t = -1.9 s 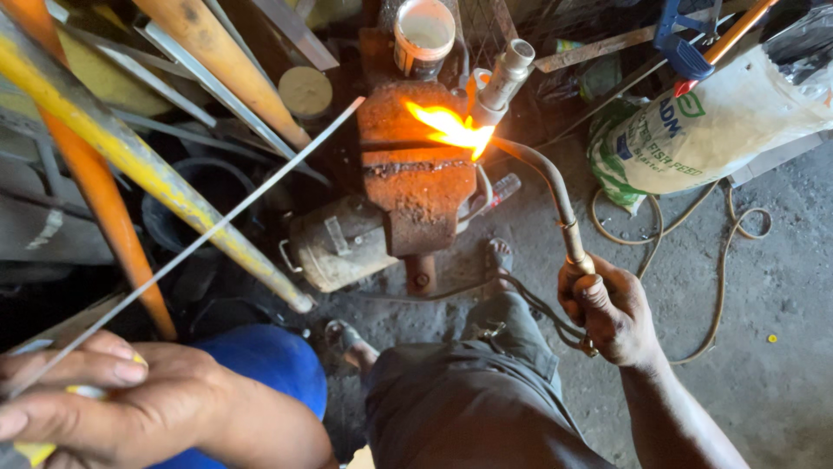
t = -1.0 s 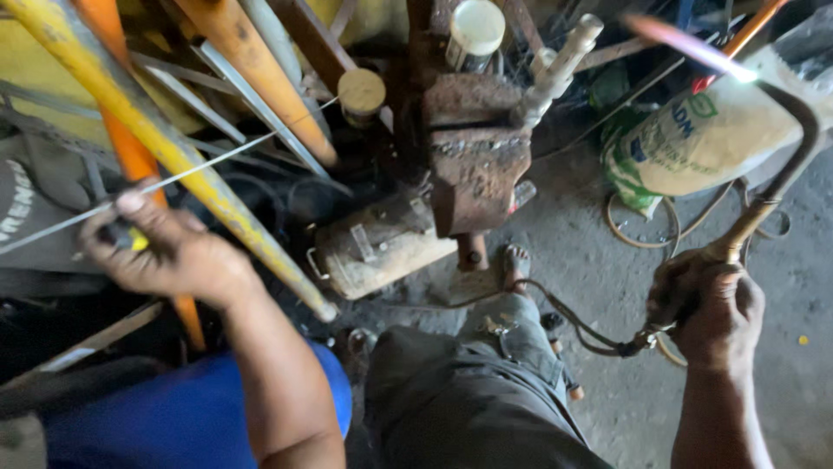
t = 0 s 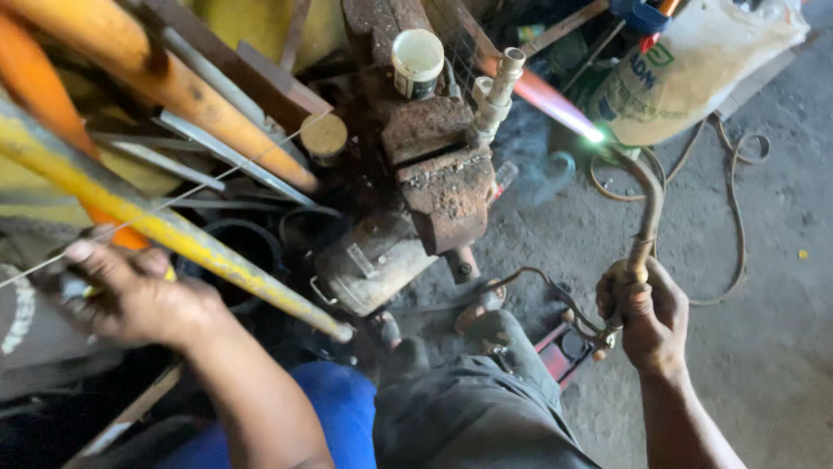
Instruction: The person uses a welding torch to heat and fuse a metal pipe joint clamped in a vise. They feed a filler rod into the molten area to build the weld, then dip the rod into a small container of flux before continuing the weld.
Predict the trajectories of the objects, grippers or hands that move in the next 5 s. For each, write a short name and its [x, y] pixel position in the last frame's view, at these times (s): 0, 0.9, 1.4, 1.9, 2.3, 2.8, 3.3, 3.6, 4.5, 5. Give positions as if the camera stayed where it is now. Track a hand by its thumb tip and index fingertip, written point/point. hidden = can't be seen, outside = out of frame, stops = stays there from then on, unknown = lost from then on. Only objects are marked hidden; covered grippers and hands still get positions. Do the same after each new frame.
gas welding torch: [639, 255] [564, 295] [554, 300] [552, 299] [540, 297] [544, 297] [541, 297] stops
thin filler rod: [163, 206] [247, 212] [258, 199] [264, 207] [259, 215] [256, 202] [255, 211] stops
yellow lighter: [86, 285] [89, 268] [123, 252] [83, 269] [92, 270] [110, 249] [93, 262] [97, 264] [89, 274] [107, 265]
left hand: [72, 242]/[82, 252] [93, 229]/[93, 222] [136, 210]/[127, 194] [84, 227]/[92, 211] [91, 231]/[97, 213] [127, 211]/[120, 194] [104, 221]/[104, 204] [116, 226]/[105, 208] [94, 241]/[84, 205] [137, 222]/[116, 200]
right hand: [644, 291]/[614, 277] [554, 326]/[541, 316] [545, 328]/[535, 318] [540, 325]/[532, 315] [532, 321]/[524, 321] [535, 322]/[526, 322] [533, 324]/[523, 324] [531, 321]/[522, 324] stops

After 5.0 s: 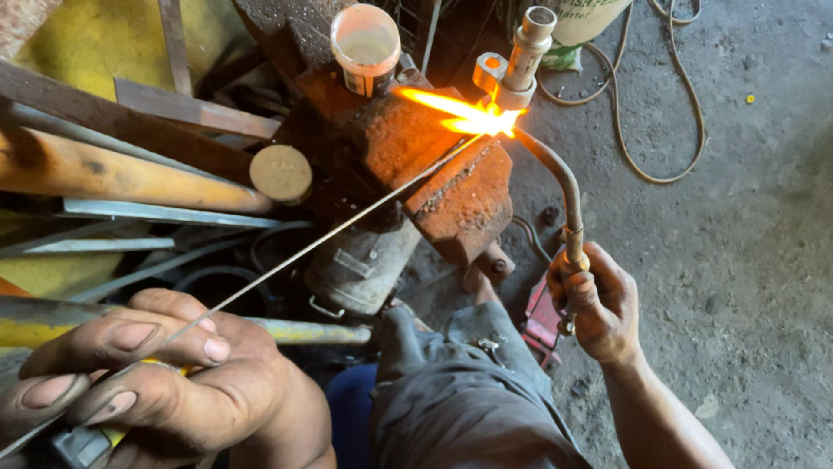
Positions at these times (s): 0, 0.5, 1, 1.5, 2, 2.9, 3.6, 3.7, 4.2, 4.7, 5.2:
gas welding torch: [574, 244] [572, 246] [571, 247] [569, 247] [580, 267] [588, 192] [583, 172] [580, 173] [575, 171] [579, 166] [590, 163]
thin filler rod: [247, 287] [244, 285] [239, 283] [217, 289] [138, 304] [392, 333] [394, 328] [395, 327] [421, 318] [180, 451] [195, 440]
yellow lighter: [107, 434] [109, 429] [101, 427] [69, 449] [60, 420] outside outside outside outside [220, 462] [234, 439]
left hand: [116, 365]/[74, 348] [110, 370]/[73, 346] [104, 362]/[69, 335] [45, 410]/[45, 370] [39, 376]/[42, 379] outside outside outside outside [181, 430]/[189, 437] [204, 403]/[203, 410]
right hand: [578, 276]/[561, 274] [580, 279]/[560, 277] [576, 278]/[558, 275] [572, 275]/[555, 274] [589, 301]/[575, 296] [613, 222]/[576, 227] [613, 199]/[578, 209] [610, 199]/[575, 210] [607, 196]/[570, 206] [610, 192]/[569, 197] [621, 189]/[576, 196]

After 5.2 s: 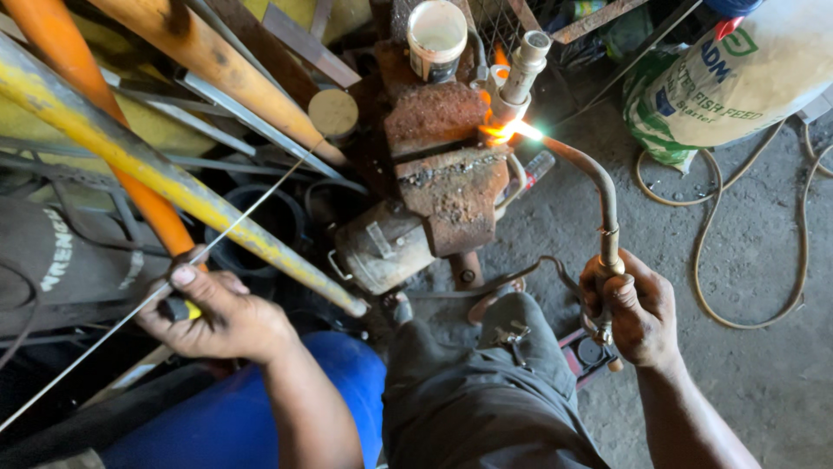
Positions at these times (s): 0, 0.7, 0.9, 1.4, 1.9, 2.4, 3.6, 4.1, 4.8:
gas welding torch: [609, 248] [629, 244] [624, 245] [603, 231] [600, 231] stops
thin filler rod: [156, 292] [168, 279] [163, 292] [360, 299] [385, 305] [388, 312] [395, 308] [401, 310] [404, 309]
yellow lighter: [184, 310] [178, 306] [173, 326] [267, 421] [289, 448] hidden hidden [313, 457] hidden
left hand: [177, 268]/[175, 275] [172, 270]/[170, 272] [152, 289]/[154, 292] [245, 444]/[244, 411] [308, 455]/[306, 407] outside/[309, 435] outside/[319, 407] [326, 467]/[332, 400] outside/[330, 401]
right hand: [623, 283]/[586, 275] [644, 281]/[605, 275] [639, 282]/[600, 276] [624, 267]/[586, 268] [624, 267]/[587, 270] stops

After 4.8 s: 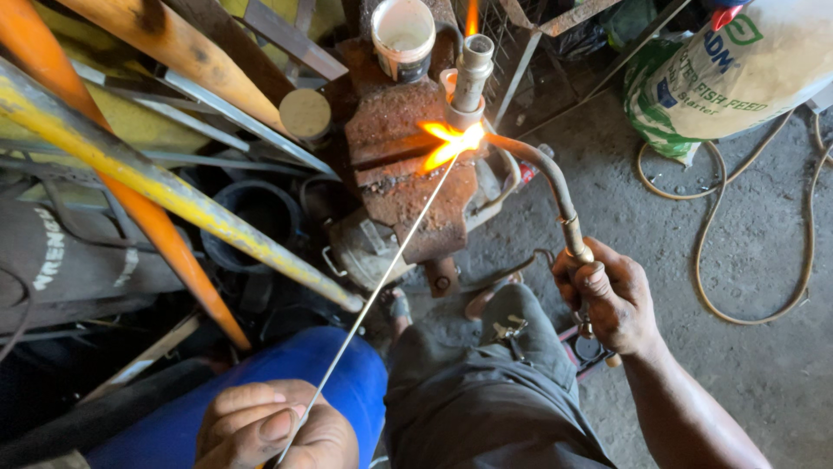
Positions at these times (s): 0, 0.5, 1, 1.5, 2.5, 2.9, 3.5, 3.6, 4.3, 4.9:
gas welding torch: [573, 234] [571, 238] [571, 236] [556, 253] [546, 298] [539, 319] [653, 374] [643, 388] [589, 411] [646, 415]
thin filler rod: [364, 313] [362, 311] [353, 307] [304, 295] [183, 194] [169, 184] [357, 340] [388, 366] [541, 373] [625, 371]
yellow lighter: hidden hidden hidden [202, 431] [47, 243] [17, 235] [221, 279] [250, 285] [418, 322] hidden
left hand: outside/[284, 408] [283, 466]/[278, 409] outside/[272, 408] [197, 459]/[222, 397] [74, 200]/[72, 199] [39, 194]/[43, 192] [248, 329]/[216, 319] [344, 356]/[331, 341] [450, 378]/[467, 367] [271, 143]/[250, 121]
right hand: [593, 269]/[561, 275] [591, 270]/[561, 275] [592, 269]/[561, 273] [572, 287]/[546, 286] [527, 336]/[511, 322] [518, 351]/[503, 333] [578, 342]/[596, 327] [567, 350]/[587, 327] [517, 367]/[530, 347] [565, 362]/[581, 356]

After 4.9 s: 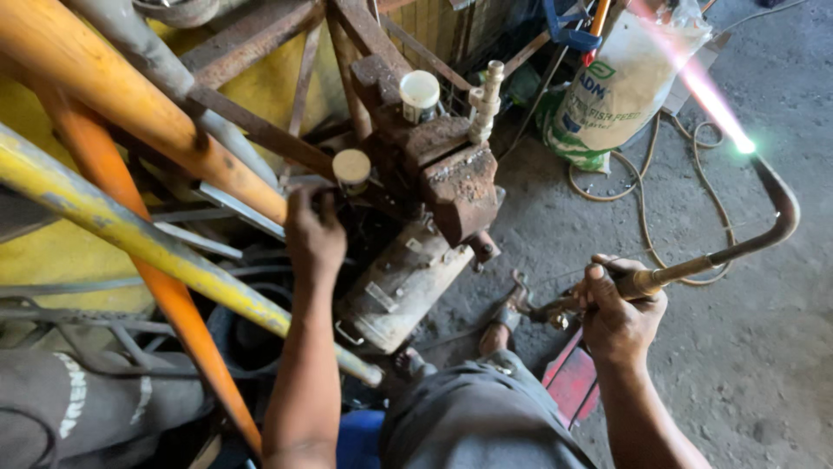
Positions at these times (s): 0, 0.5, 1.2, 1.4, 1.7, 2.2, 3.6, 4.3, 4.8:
gas welding torch: [657, 278] [654, 309] [736, 323] [788, 356] outside outside outside outside outside
thin filler rod: [631, 257] [642, 286] [728, 320] [778, 348] [817, 371] outside outside outside outside
yellow lighter: hidden hidden hidden hidden [745, 343] [795, 351] outside outside [827, 414]
small flux jar: [353, 181] [346, 181] [653, 313] [689, 330] [743, 348] [785, 357] [821, 397] [816, 411] [805, 412]
round cream jar lid: [350, 165] [349, 168] [664, 305] [724, 327] [782, 347] [830, 359] outside outside outside
left hand: [339, 184]/[323, 172] [381, 171]/[343, 136] [689, 346]/[654, 281] [735, 357]/[713, 301] [792, 381]/[779, 323] outside/[822, 336] outside outside outside
right hand: [592, 271]/[601, 263] [593, 296]/[600, 288] [686, 304]/[684, 297] [741, 327]/[736, 321] [793, 353]/[783, 345] outside/[823, 362] outside outside outside

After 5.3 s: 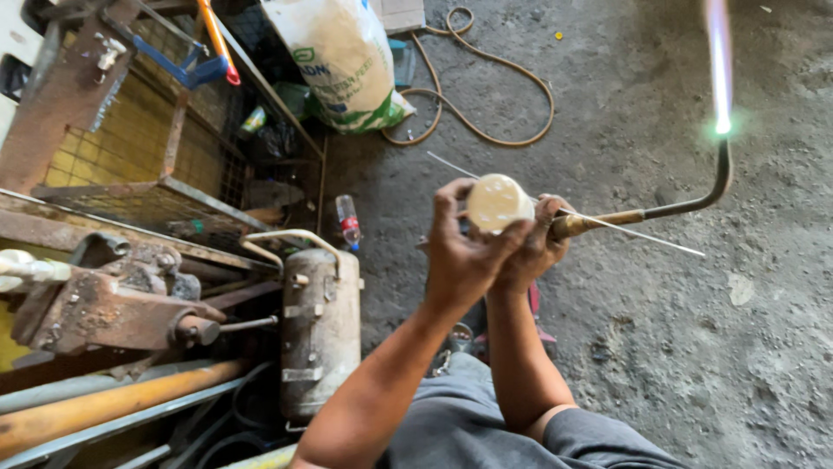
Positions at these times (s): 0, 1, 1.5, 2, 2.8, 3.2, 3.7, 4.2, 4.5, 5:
gas welding torch: [599, 223] [620, 194] [601, 189] [608, 189] [620, 184] [644, 174] [585, 159] [540, 183] [541, 180] [487, 169]
thin filler rod: [568, 214] [574, 198] [570, 190] [574, 188] [581, 183] [606, 177] [571, 173] [530, 201] [524, 191] [473, 188]
small flux jar: [512, 212] [536, 226] [514, 176] [529, 177] [535, 187] [547, 196] [496, 216] [448, 232] [439, 228] [419, 232]
round cream jar lid: [496, 203] [513, 230] [501, 182] [519, 178] [540, 168] [482, 208] [450, 241] [404, 267] [384, 273] [386, 268]
left hand: [525, 224]/[475, 182] [533, 265]/[500, 198] [536, 200]/[468, 163] [553, 198]/[491, 161] [574, 188]/[515, 147] [507, 234]/[462, 187] [471, 270]/[438, 214] [432, 290]/[390, 240] [412, 301]/[368, 242] [411, 293]/[368, 244]
right hand: [555, 202]/[544, 209] [564, 195]/[556, 196] [553, 185]/[542, 183] [564, 184]/[547, 182] [578, 178]/[550, 178] [599, 171]/[573, 170] [524, 172]/[529, 168] [466, 190]/[477, 184] [457, 189]/[468, 179] [434, 183]/[444, 177]

